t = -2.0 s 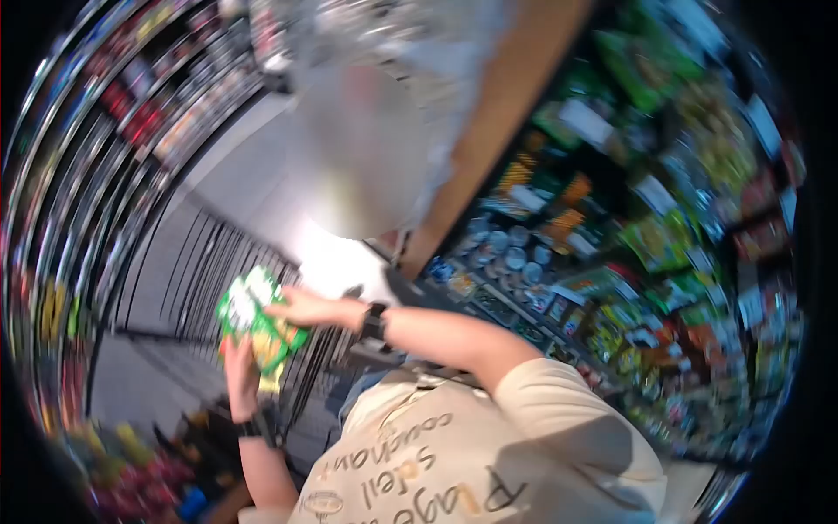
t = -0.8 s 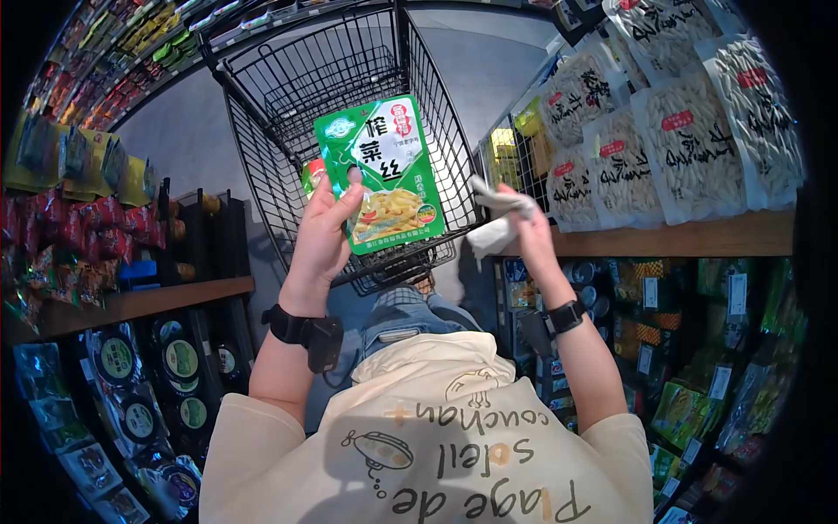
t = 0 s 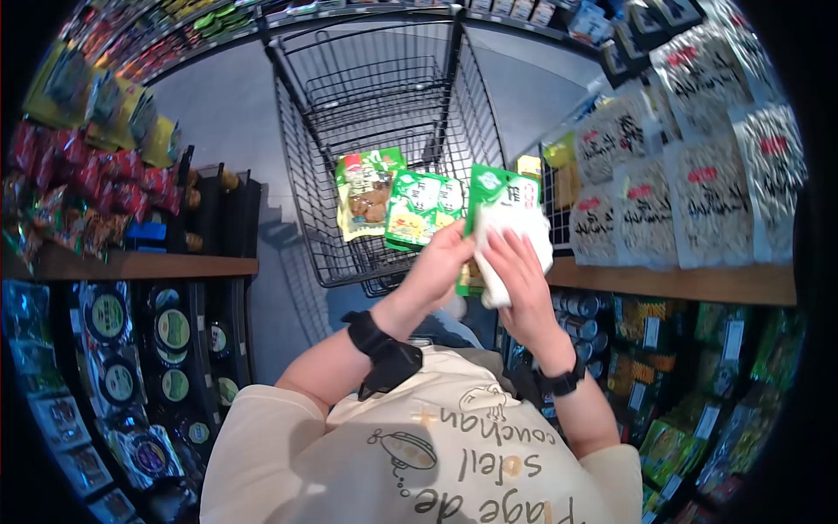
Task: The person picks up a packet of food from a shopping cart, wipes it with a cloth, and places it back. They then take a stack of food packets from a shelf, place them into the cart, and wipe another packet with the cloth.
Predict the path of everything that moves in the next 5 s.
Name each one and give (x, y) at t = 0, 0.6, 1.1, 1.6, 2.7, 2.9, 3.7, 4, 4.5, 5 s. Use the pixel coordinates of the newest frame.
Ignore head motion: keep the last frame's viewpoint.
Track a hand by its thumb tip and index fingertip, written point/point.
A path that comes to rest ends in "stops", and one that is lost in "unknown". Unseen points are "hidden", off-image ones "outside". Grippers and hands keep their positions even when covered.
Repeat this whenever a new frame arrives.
white cloth: (516, 242) (583, 256) (529, 236) (519, 224) (512, 217) (512, 217) (512, 217) (512, 217) (512, 217) (503, 225)
green pickled mustard packet: (499, 210) (531, 252) (446, 209) (463, 220) (670, 392) (681, 387) (701, 344) (712, 333) (715, 325) (715, 325)
left hand: (479, 236)/(491, 221) (512, 248)/(501, 231) (454, 198)/(454, 195) (473, 204)/(466, 198) (723, 366)/(733, 346) (733, 351)/(741, 338) (743, 345)/(748, 336) (726, 345)/(731, 337) (572, 273)/(574, 271) (407, 207)/(397, 199)
right hand: (497, 290)/(488, 250) (579, 267)/(571, 244) (529, 260)/(535, 225) (494, 260)/(494, 220) (684, 399)/(679, 390) (695, 392)/(692, 385) (728, 344)/(724, 339) (718, 339)/(716, 340) (594, 316)/(600, 304) (499, 257)/(509, 226)

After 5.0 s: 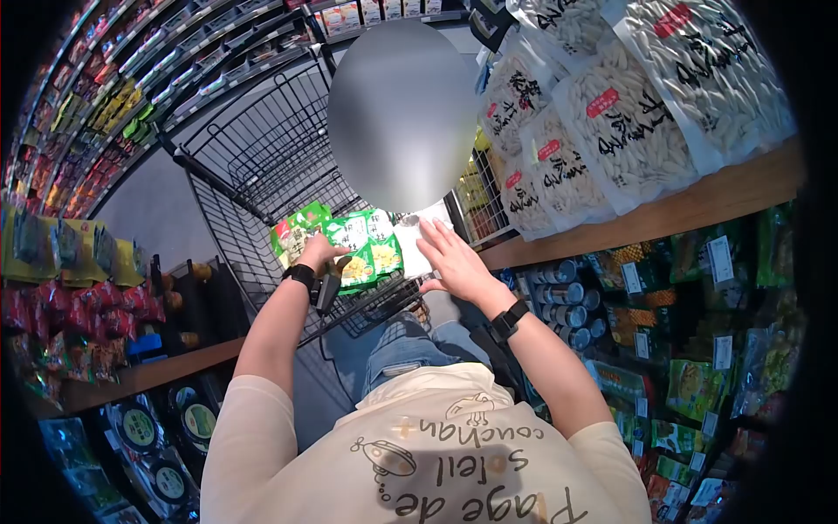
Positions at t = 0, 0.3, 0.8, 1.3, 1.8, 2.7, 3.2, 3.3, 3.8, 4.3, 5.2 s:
white cloth: (422, 241) (422, 245) (364, 228) (475, 251) (334, 321) (422, 273) (451, 256) stops
green pickled mustard packet: (348, 249) (343, 245) (357, 312) (322, 261) (328, 255) (444, 276) (676, 351) (675, 345) (706, 303) (710, 300) (726, 278)
left hand: (346, 250)/(337, 244) (338, 245)/(324, 236) (345, 253)/(346, 224) (310, 239)/(325, 215) (309, 262)/(363, 256) (408, 257)/(417, 241) (663, 309)/(677, 278) (695, 303)/(706, 275) (736, 265)/(737, 257) (735, 265)/(734, 260) (691, 306)/(696, 296)
right hand: (425, 274)/(423, 242) (442, 261)/(432, 241) (381, 283)/(346, 252) (508, 247)/(501, 213) (342, 356)/(314, 342) (486, 252)/(479, 231) (658, 342)/(671, 333) (668, 341)/(680, 330) (699, 287)/(714, 277) (704, 280)/(720, 272) (686, 303)/(705, 295)

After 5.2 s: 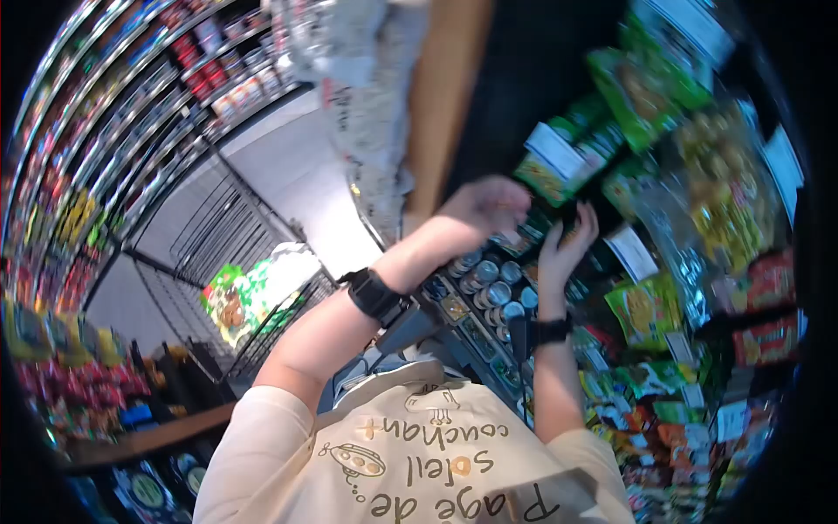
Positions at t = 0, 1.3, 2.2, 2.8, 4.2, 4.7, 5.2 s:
white cloth: (293, 267) (298, 253) (229, 219) (280, 272) hidden (291, 267) (291, 267)
green pickled mustard packet: hidden (281, 288) (245, 283) (204, 289) (247, 286) (448, 293) (560, 290)
left hand: (515, 217)/(524, 204) (282, 279)/(273, 283) (213, 278)/(219, 265) (178, 263)/(192, 249) (211, 272)/(218, 270) (430, 259)/(439, 258) (569, 208)/(546, 172)
right hand: (560, 224)/(578, 204) (311, 240)/(303, 241) (242, 252)/(236, 221) (290, 261)/(277, 233) (299, 298)/(279, 282) (472, 304)/(494, 301) (581, 296)/(596, 287)

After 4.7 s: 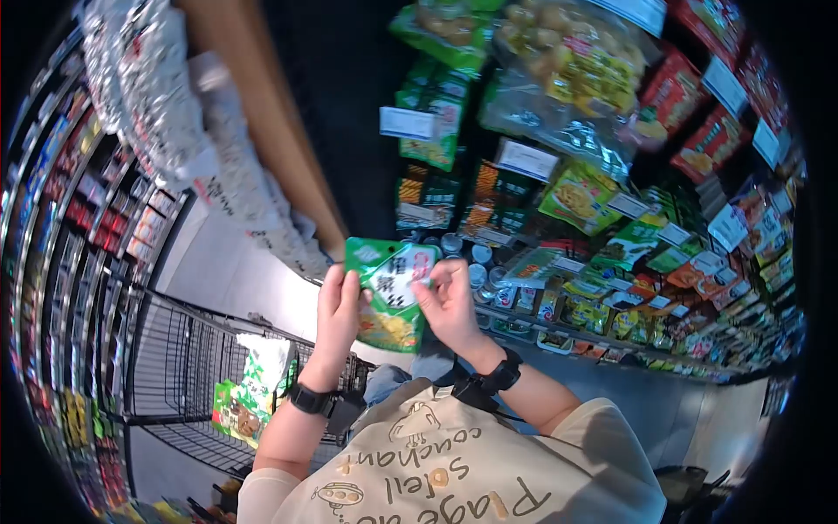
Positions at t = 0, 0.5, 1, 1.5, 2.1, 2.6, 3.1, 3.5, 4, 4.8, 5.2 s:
white cloth: (266, 356) (266, 356) (266, 356) (266, 356) (266, 356) (258, 365) (254, 363) (222, 333) (262, 374) (235, 403) (257, 354)
green pickled mustard packet: (390, 293) (481, 231) (419, 170) (421, 146) (424, 133) stops
green pickled mustard packet: hidden hidden hidden hidden hidden (260, 378) (267, 372) (212, 387) (180, 383) (192, 404) (198, 415)
left hand: (355, 275)/(363, 270) (442, 161)/(410, 143) (414, 130)/(388, 109) (403, 140)/(383, 119) (278, 337)/(283, 320) (256, 391)/(242, 384) (255, 370)/(246, 369) (182, 383)/(182, 380) (151, 390)/(155, 385) (181, 395)/(181, 366) (194, 415)/(188, 376)
right hand: (413, 290)/(430, 276) (507, 224)/(516, 208) (443, 150)/(448, 138) (448, 135)/(451, 112) (342, 309)/(328, 297) (281, 374)/(254, 360) (282, 370)/(268, 363) (229, 339)/(220, 322) (268, 364)/(249, 360) (258, 397)/(238, 401) (285, 368)/(262, 365)

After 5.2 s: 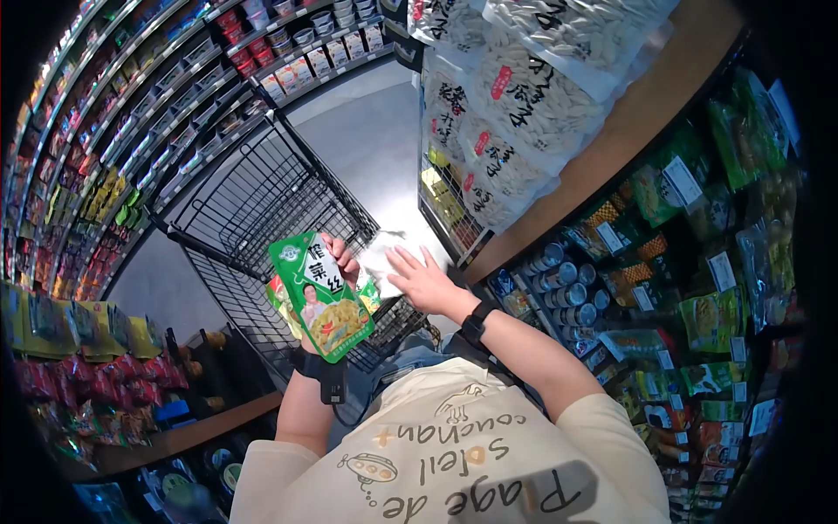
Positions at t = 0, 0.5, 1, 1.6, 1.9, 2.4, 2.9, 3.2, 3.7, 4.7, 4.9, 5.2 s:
white cloth: (390, 259) (410, 259) (410, 259) (410, 259) (410, 259) (410, 259) (410, 259) (386, 265) (389, 270) (403, 197) (329, 271) (401, 310)
green pickled mustard packet: (321, 296) (488, 289) (671, 282) (672, 223) (669, 217) (669, 188) stops
green pickled mustard packet: hidden hidden hidden hidden hidden hidden (352, 295) (352, 295) (358, 286) (342, 271) (342, 284) (313, 272)
left hand: (313, 292)/(326, 242) (503, 228)/(509, 229) (679, 206)/(679, 182) (695, 192)/(697, 175) (693, 194)/(695, 177) (680, 206)/(683, 193) (393, 246)/(397, 237) (331, 294)/(329, 291) (347, 279)/(344, 279) (325, 246)/(358, 259) (325, 274)/(357, 277) (309, 254)/(322, 256)
right hand: (412, 290)/(390, 273) (493, 283)/(502, 244) (672, 278)/(674, 269) (679, 212)/(680, 208) (673, 207)/(674, 204) (660, 205)/(671, 203) (507, 274)/(508, 257) (392, 290)/(381, 264) (403, 282)/(390, 271) (404, 247)/(386, 200) (351, 312)/(316, 284) (412, 301)/(393, 287)

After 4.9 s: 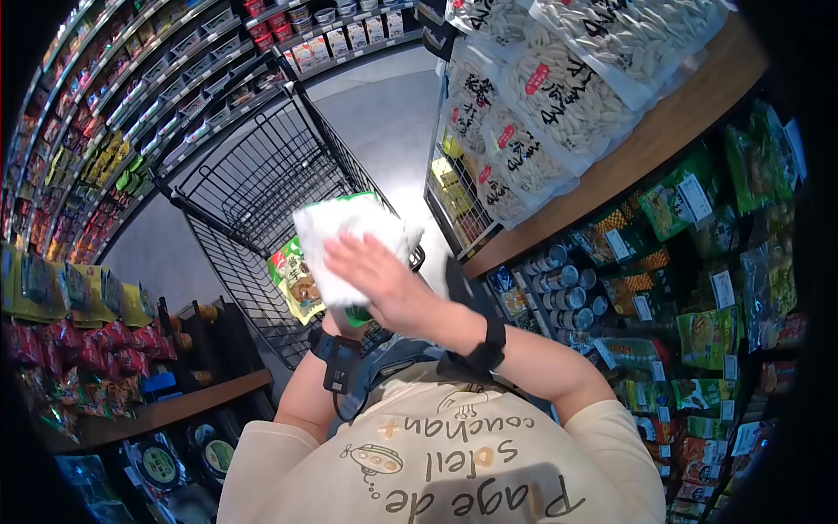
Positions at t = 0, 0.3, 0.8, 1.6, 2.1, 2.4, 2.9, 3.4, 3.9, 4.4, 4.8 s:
white cloth: (347, 246) (413, 294) (420, 248) (408, 247) (408, 247) (408, 247) (408, 247) (408, 247) (408, 247) (399, 255) (395, 252)
green pickled mustard packet: (356, 262) (325, 248) (381, 259) (645, 283) (670, 235) (667, 230) (675, 215) (676, 204) stops
green pickled mustard packet: hidden (356, 278) (356, 278) (356, 278) (356, 278) (356, 278) (356, 278) (356, 278) (356, 278) (363, 274) (376, 270)
left hand: (341, 249)/(371, 256) (323, 228)/(336, 232) (357, 240)/(367, 239) (665, 227)/(675, 205) (707, 201)/(711, 185) (704, 200)/(708, 185) (702, 205)/(706, 191) (651, 266)/(658, 258) (329, 266)/(326, 258) (349, 271)/(343, 273) (366, 267)/(355, 269)
right hand: (366, 291)/(335, 259) (425, 286)/(407, 270) (413, 294)/(398, 255) (663, 278)/(666, 270) (688, 227)/(689, 222) (684, 217)/(689, 209) (690, 205)/(690, 204) (643, 263)/(654, 256) (428, 273)/(419, 245) (411, 267)/(396, 255) (414, 276)/(394, 255)

